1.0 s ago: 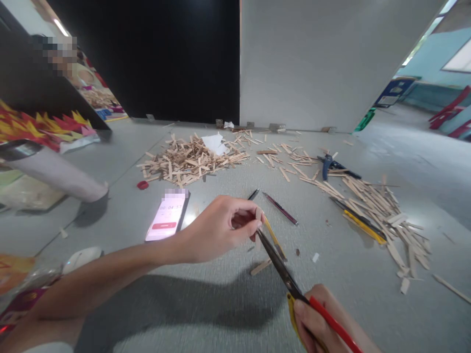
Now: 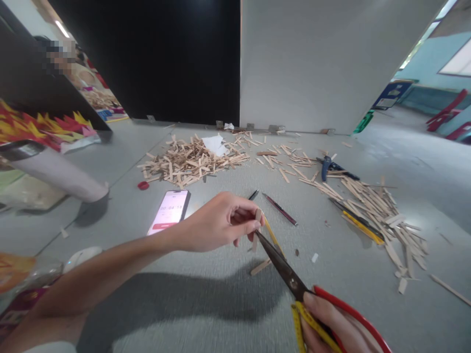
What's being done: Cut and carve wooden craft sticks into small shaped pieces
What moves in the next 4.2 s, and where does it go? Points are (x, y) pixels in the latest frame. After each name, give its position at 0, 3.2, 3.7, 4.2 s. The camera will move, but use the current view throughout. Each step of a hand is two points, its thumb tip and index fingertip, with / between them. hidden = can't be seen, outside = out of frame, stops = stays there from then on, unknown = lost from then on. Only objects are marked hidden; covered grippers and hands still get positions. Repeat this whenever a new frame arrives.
wooden craft stick: (257, 233) (251, 235) (249, 244) (249, 246)
left hand: (264, 226)/(260, 238) (261, 222)/(250, 240) (262, 225)/(260, 241) (265, 229)/(262, 247)

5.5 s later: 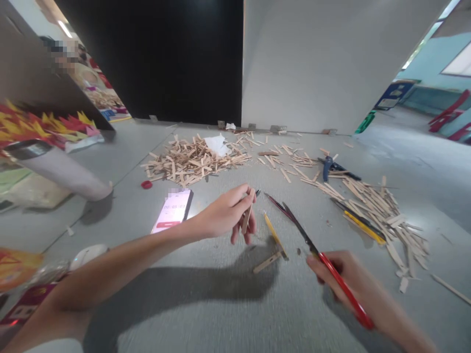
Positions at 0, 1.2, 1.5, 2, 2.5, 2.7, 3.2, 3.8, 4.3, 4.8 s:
scissors with red and yellow handles: (318, 255) (322, 227) stops
slim yellow craft knife: (274, 235) (270, 214) (270, 215) (267, 219) stops
wooden craft stick: (247, 215) (252, 206) (250, 205) (254, 208) (254, 208) (254, 209) (255, 209) (254, 210) (254, 209) (251, 206)
left hand: (258, 198)/(252, 208) (256, 212)/(257, 211) (252, 212)/(254, 210) (254, 214)/(257, 214) (252, 219)/(256, 214) (250, 221)/(255, 214) (251, 221)/(255, 214) (247, 227)/(256, 214) (248, 227)/(256, 214) (258, 209)/(257, 209)
right hand: (302, 255)/(322, 286) (273, 222)/(267, 222) (272, 220)/(269, 227) (271, 226)/(260, 214) (272, 228)/(260, 214) (272, 230)/(258, 214) (272, 230)/(258, 212) (271, 231)/(257, 215) (267, 227)/(256, 215) (266, 226)/(255, 214)

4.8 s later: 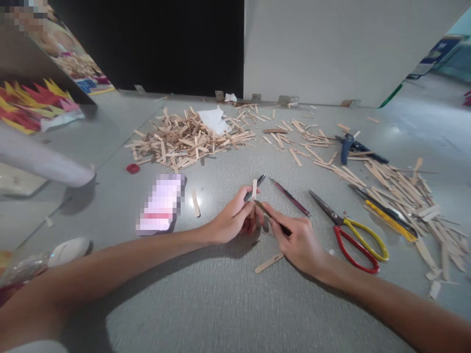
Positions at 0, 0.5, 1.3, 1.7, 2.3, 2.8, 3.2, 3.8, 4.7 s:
slim yellow craft knife: (273, 218) (275, 215) (286, 200) (285, 201) (290, 201) (280, 198) (277, 212) (278, 215) (270, 216)
wooden craft stick: (254, 196) (253, 195) (263, 209) (267, 210) (269, 207) (243, 186) (249, 189) (252, 192) (256, 196)
left hand: (262, 199)/(261, 199) (261, 197)/(262, 196) (265, 210)/(271, 217) (260, 210)/(263, 215) (254, 201)/(259, 208) (256, 193)/(248, 197) (257, 195)/(258, 187) (257, 201)/(260, 192) (254, 203)/(259, 195)
right hand: (272, 220)/(259, 204) (273, 216)/(259, 202) (278, 205)/(278, 214) (277, 206)/(286, 219) (279, 205)/(288, 217) (281, 210)/(270, 199) (279, 218)/(268, 202) (282, 217)/(268, 203) (284, 229)/(270, 205)

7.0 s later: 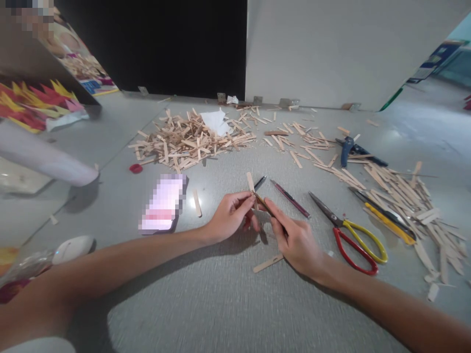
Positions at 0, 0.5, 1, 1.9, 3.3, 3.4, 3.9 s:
slim yellow craft knife: (271, 213) (272, 212) (291, 203) (282, 209) (285, 203) (285, 203) (289, 202)
wooden craft stick: (252, 190) (252, 189) (269, 216) (268, 218) (266, 213) stops
left hand: (264, 195)/(260, 211) (261, 194)/(259, 208) (261, 215)/(259, 228) (264, 215)/(266, 220) (258, 215)/(261, 218) (258, 214)/(260, 218) (258, 212)/(258, 216)
right hand: (274, 220)/(260, 199) (276, 218)/(264, 200) (275, 211)/(277, 216) (272, 213)/(274, 225) (273, 208)/(275, 215) stops

